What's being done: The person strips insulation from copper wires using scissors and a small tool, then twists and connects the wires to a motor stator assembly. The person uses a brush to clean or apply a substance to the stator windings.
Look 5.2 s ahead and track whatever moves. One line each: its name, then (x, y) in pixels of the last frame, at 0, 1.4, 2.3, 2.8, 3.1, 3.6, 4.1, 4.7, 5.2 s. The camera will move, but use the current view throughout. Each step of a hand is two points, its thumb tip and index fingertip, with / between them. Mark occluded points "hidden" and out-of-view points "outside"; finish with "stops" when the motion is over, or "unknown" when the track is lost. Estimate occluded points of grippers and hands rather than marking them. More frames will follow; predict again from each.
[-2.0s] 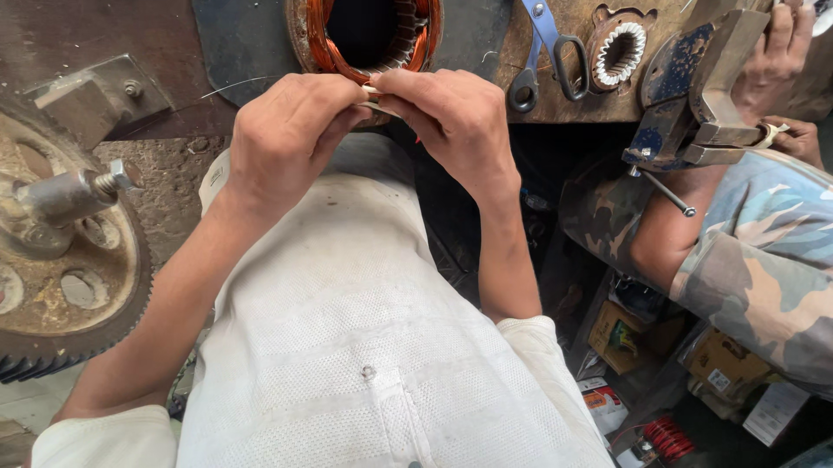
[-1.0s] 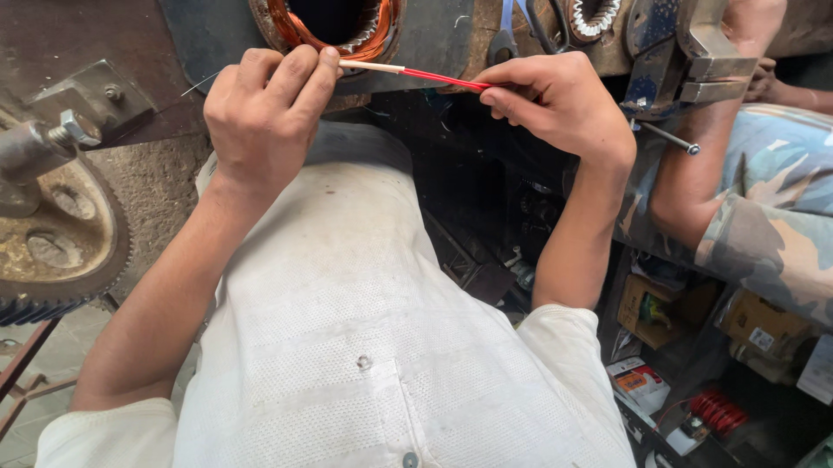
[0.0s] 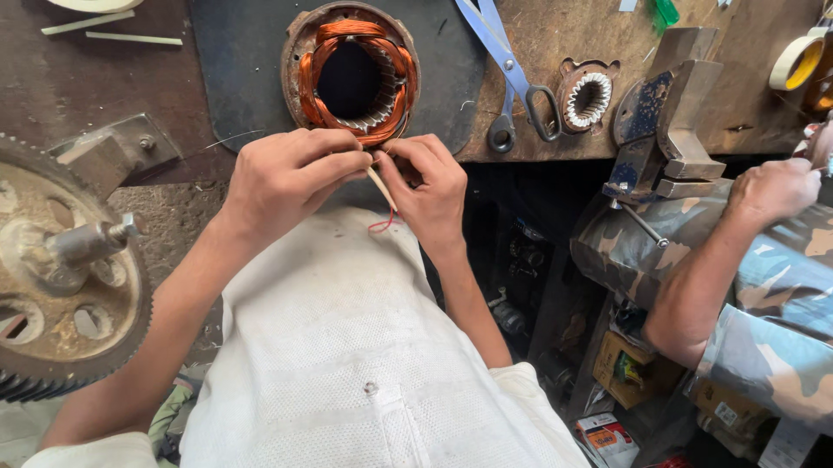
blue-bladed scissors: (515, 81) (515, 81) (515, 81) (515, 81) (515, 81) (515, 81) (515, 81) (509, 59) (617, 343)
cream insulation sleeve: (381, 187) (350, 149) stops
black lead wire: hidden hidden hidden hidden hidden outside hidden hidden (341, 293)
left hand: (356, 175)/(363, 158) (260, 168)/(224, 129) (265, 317)/(253, 290) (392, 205)/(396, 176) (400, 61)/(424, 27) (407, 81)/(412, 51) (526, 82)/(527, 15) (276, 339)/(260, 309) (322, 300)/(315, 281)
right hand: (378, 158)/(386, 147) (393, 346)/(420, 288) unknown

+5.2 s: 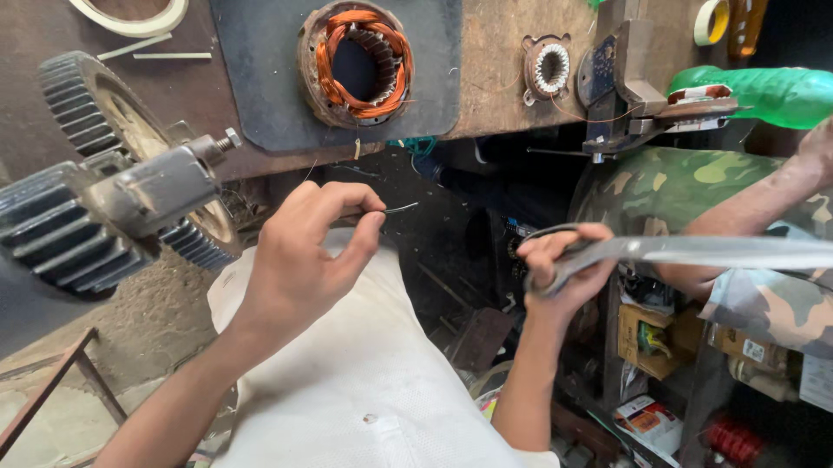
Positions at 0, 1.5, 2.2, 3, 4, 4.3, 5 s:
blue-bladed scissors: (631, 250) (518, 213) (494, 257) (487, 217) (519, 54) (486, 44) (523, 44)
black lead wire: (394, 209) hidden (505, 191) (515, 183) (502, 190) (440, 231) (303, 163)
left hand: (380, 218)/(372, 201) (442, 203)/(435, 185) (527, 122)/(533, 131) (488, 197)/(509, 166) (539, 342)/(538, 340) (499, 357)/(467, 364) (363, 196)/(361, 185)
right hand: (525, 247)/(569, 218) (450, 240)/(468, 218) (457, 274)/(472, 254) (430, 255)/(513, 189) (497, 119)/(552, 62) (497, 93)/(521, 53) (428, 88)/(437, 71)

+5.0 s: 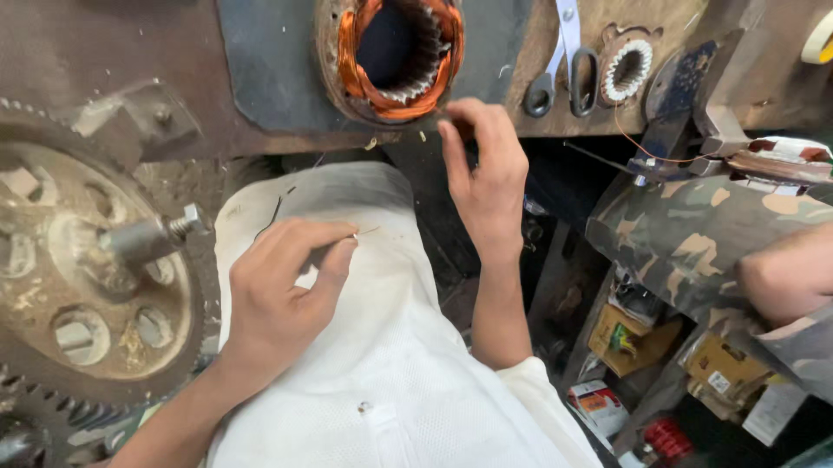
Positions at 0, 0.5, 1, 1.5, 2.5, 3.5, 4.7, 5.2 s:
black lead wire: (276, 214) (342, 179) (435, 200) (440, 198) (456, 174) (460, 167) (460, 173) (463, 176)
left hand: (343, 256)/(342, 244) (394, 216)/(393, 203) (435, 197)/(431, 189) (441, 194)/(441, 180) (452, 179)/(452, 166) (457, 171)/(456, 160) (458, 168)/(456, 156) (451, 175)/(450, 164)
right hand: (442, 122)/(455, 105) (442, 208)/(442, 202) (438, 217)/(438, 203) (443, 212)/(445, 206) (456, 178)/(458, 164) (462, 167)/(466, 154) (459, 206)/(461, 195) (459, 174)/(464, 158)

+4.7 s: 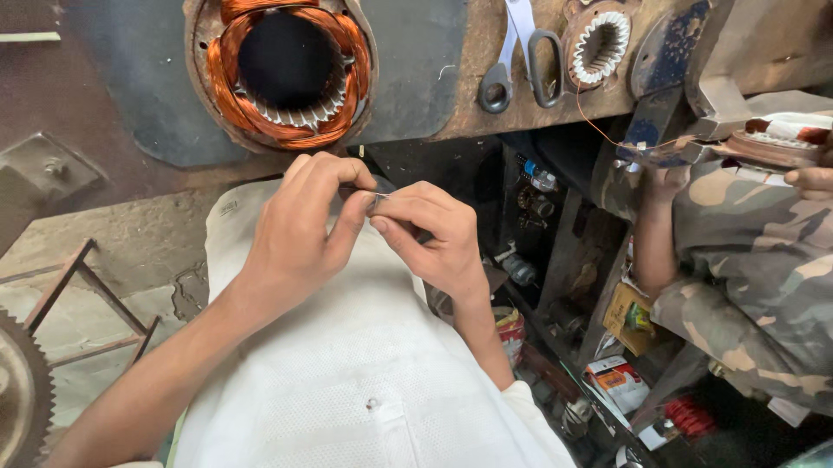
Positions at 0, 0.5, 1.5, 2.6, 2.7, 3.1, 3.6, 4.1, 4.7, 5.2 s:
black lead wire: (377, 195) (369, 210) (353, 213) (348, 207) (342, 187) (339, 230) (331, 217) (339, 216) (351, 209) (345, 212)
left hand: (366, 196)/(360, 184) (360, 203)/(356, 193) (345, 213)/(337, 200) (340, 207)/(333, 195) (339, 210)/(332, 198) (334, 218)/(327, 205) (324, 218)/(321, 202) (326, 218)/(323, 201) (338, 214)/(336, 198) (332, 216)/(331, 199)
right hand: (388, 227)/(387, 216) (361, 211)/(361, 195) (362, 216)/(362, 207) (356, 211)/(355, 202) (347, 205)/(344, 193) (339, 218)/(335, 209) (341, 219)/(341, 206) (355, 207)/(355, 204) (365, 208)/(357, 215) (360, 202)/(360, 195)

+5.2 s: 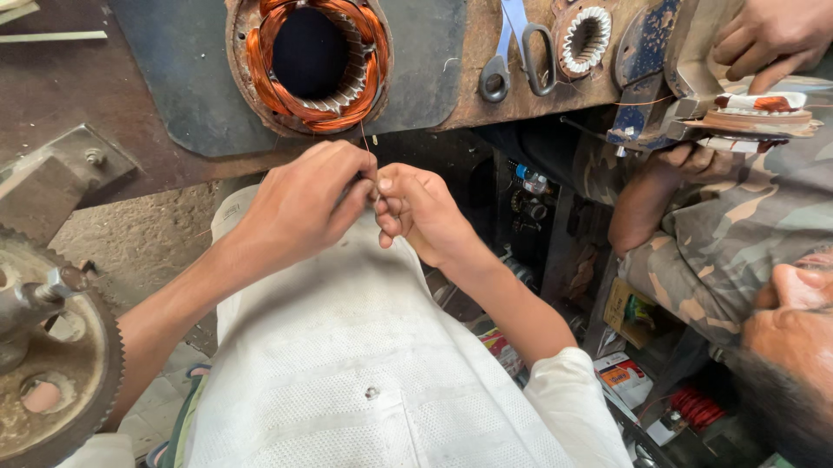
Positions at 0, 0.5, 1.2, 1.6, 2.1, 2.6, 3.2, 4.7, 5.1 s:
blue-bladed scissors: (515, 36) (515, 36) (515, 36) (523, 61) (410, 202) (424, 176) (469, 70) stops
black lead wire: (376, 186) (376, 180) (374, 174) (379, 167) (393, 162) (382, 170) (365, 189) (388, 236) (428, 247)
left hand: (367, 186)/(366, 171) (364, 190)/(362, 174) (375, 181)/(369, 166) (382, 171)/(377, 164) (392, 166)/(392, 161) (385, 175)/(380, 166) (355, 198)/(365, 201) (272, 196)/(269, 178) (398, 292)/(421, 266)
right hand: (388, 180)/(387, 173) (384, 190)/(385, 190) (470, 109)/(480, 87) (507, 110)/(534, 75) (366, 261)/(417, 189) (380, 219)/(414, 176) (470, 133)/(467, 91) (476, 232)/(484, 219) (381, 272)/(388, 264)

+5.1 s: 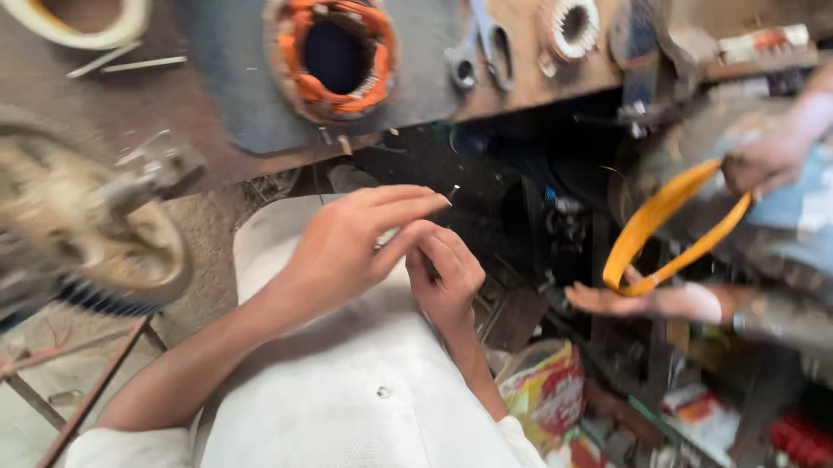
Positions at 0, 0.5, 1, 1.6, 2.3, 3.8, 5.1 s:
black lead wire: (450, 195) (339, 241) (278, 197) (322, 215) (356, 204) (357, 176) (396, 207)
cream insulation sleeve: (143, 64) (143, 64) (265, 155) (411, 263) (395, 274) (485, 203) (498, 243)
left hand: (424, 227)/(442, 201) (327, 258)/(330, 236) (315, 276)/(288, 242) (378, 248)/(374, 224) (381, 277)/(383, 237) (446, 204)/(445, 186) (467, 248)/(475, 235)
right hand: (412, 236)/(417, 224) (341, 133)/(311, 123) (202, 62)/(207, 64) (411, 235)/(410, 235) (401, 267)/(399, 248) (469, 204)/(478, 187) (544, 236)/(515, 226)

